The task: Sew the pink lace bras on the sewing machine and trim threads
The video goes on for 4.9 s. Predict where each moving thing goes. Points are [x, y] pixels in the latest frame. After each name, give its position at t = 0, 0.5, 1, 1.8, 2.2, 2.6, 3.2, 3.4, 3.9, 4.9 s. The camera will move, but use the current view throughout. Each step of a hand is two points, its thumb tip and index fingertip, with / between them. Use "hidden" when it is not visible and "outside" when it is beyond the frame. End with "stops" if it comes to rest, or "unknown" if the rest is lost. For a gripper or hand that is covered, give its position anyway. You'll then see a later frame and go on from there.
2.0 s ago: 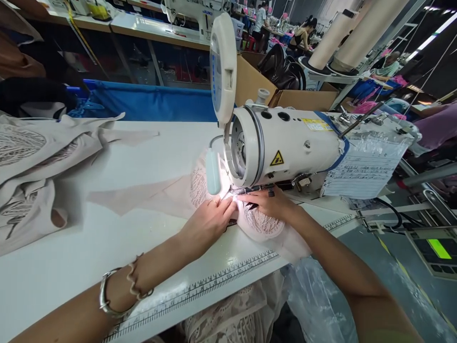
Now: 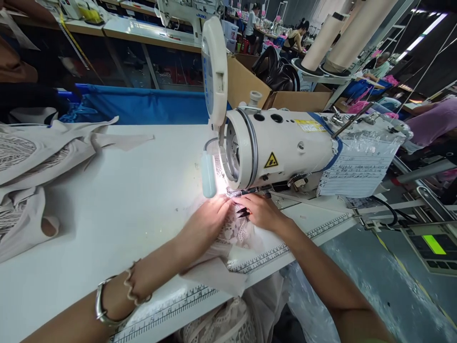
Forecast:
pink lace bra: [227, 210] [220, 210] [214, 202] [212, 201] [209, 200] [206, 201] [197, 194] [195, 191] [190, 183] [187, 176]
pink lace bra: [37, 162] [37, 162] [37, 162] [37, 162] [37, 162] [37, 162] [37, 162] [37, 162] [37, 162] outside
black thread snips: [243, 212] [247, 218] [248, 221] [247, 220] [248, 221] [248, 219] [252, 221] [249, 219] [248, 216] [253, 245]
left hand: [221, 211]/[233, 207] [226, 210]/[233, 211] [219, 210]/[228, 214] [220, 210]/[227, 210] [222, 209]/[228, 211] [224, 217]/[234, 216] [218, 212]/[233, 207] [215, 208]/[230, 204] [214, 197]/[222, 195] unknown
right hand: [250, 207]/[231, 201] [246, 205]/[234, 207] [243, 207]/[234, 211] [246, 205]/[235, 210] [247, 206]/[236, 211] [244, 206]/[238, 210] [247, 205]/[240, 213] [247, 203]/[237, 209] [252, 203]/[241, 212] [258, 238]/[244, 241]

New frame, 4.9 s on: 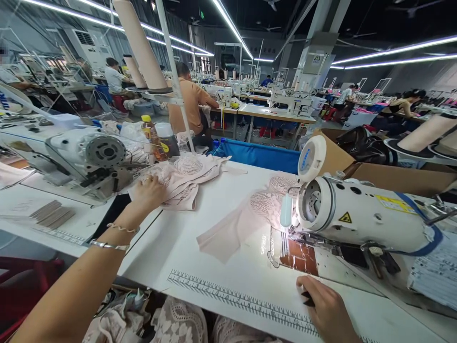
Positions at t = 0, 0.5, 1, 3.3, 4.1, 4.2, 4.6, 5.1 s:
pink lace bra: [190, 175] [173, 175] [274, 275] [258, 272] [314, 296] [310, 294] [304, 288] [303, 289]
black thread snips: [307, 297] [305, 304] hidden [255, 291] [306, 255] [311, 252] [303, 251] [297, 256]

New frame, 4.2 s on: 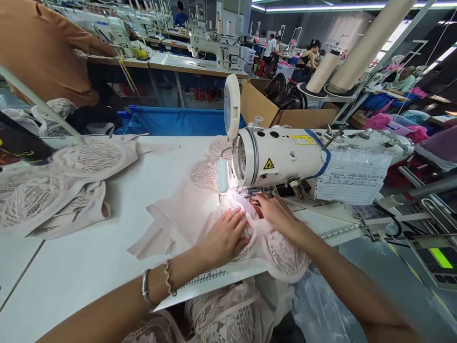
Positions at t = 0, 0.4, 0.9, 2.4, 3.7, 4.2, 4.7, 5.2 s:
pink lace bra: [253, 242] [250, 244] [251, 246] [250, 244] [242, 236] [242, 226] [241, 221] [244, 214]
black thread snips: [256, 203] [250, 205] [247, 211] [248, 216] [259, 227] [251, 218] [252, 215] hidden
left hand: [247, 237]/[248, 225] [242, 220]/[243, 208] [244, 225]/[239, 206] [236, 232]/[243, 219] unknown
right hand: [256, 206]/[257, 208] [247, 205]/[248, 210] [248, 208]/[247, 209] [254, 212]/[241, 205] [258, 222]/[253, 219] [258, 216]/[242, 203] [256, 212]/[241, 204] unknown

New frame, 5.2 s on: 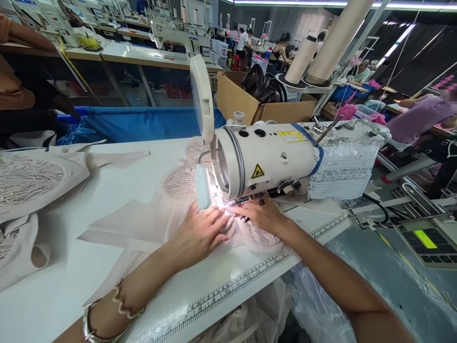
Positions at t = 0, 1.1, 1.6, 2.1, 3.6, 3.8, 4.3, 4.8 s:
pink lace bra: [182, 181] [182, 181] [182, 181] [111, 174] outside hidden hidden hidden
black thread snips: hidden [248, 221] [252, 208] [223, 269] [240, 305] outside [282, 312] [288, 303]
left hand: [227, 234]/[229, 219] [225, 228]/[226, 214] [204, 194]/[206, 190] [41, 135]/[105, 145] outside outside outside outside

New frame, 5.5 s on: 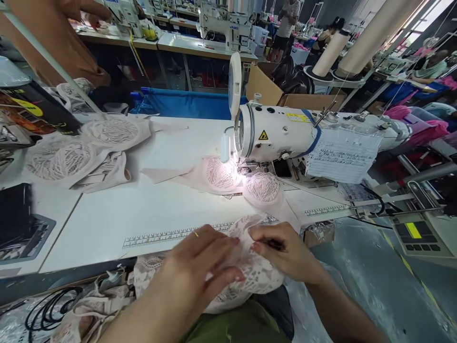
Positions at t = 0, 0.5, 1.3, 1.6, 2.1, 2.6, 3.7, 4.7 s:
pink lace bra: [241, 262] [228, 267] [229, 250] [228, 252] [233, 279] [238, 262] [244, 262] [233, 264]
black thread snips: [275, 245] [254, 253] [284, 233] [284, 226] [256, 247] [273, 234] [277, 227] [243, 222]
left hand: [235, 254]/[239, 242] [222, 240]/[220, 245] [197, 227]/[197, 233] [197, 228]/[196, 232] [232, 249]/[237, 252] [228, 233]/[226, 248] [226, 234]/[217, 252] [243, 226]/[236, 241]
right hand: [253, 245]/[264, 258] [241, 245]/[240, 251] [265, 223]/[273, 229] [264, 221]/[265, 226] [240, 246]/[247, 250] [253, 241]/[256, 235] [255, 234]/[267, 232] [240, 228]/[241, 220]

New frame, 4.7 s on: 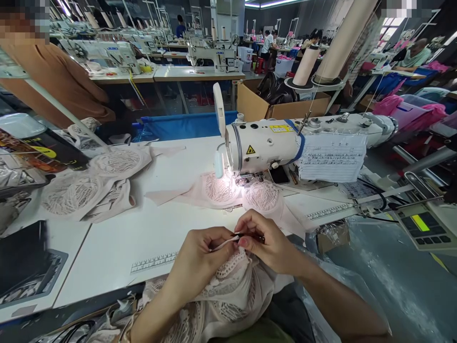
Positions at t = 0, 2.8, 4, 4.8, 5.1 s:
pink lace bra: [232, 280] [234, 285] [227, 258] stops
black thread snips: [239, 235] [260, 267] [253, 196] [252, 192] [251, 199]
right hand: [236, 243]/[238, 234] [260, 265]/[261, 268] [256, 194]/[241, 190] [250, 192]/[249, 193] [256, 195]/[240, 190]

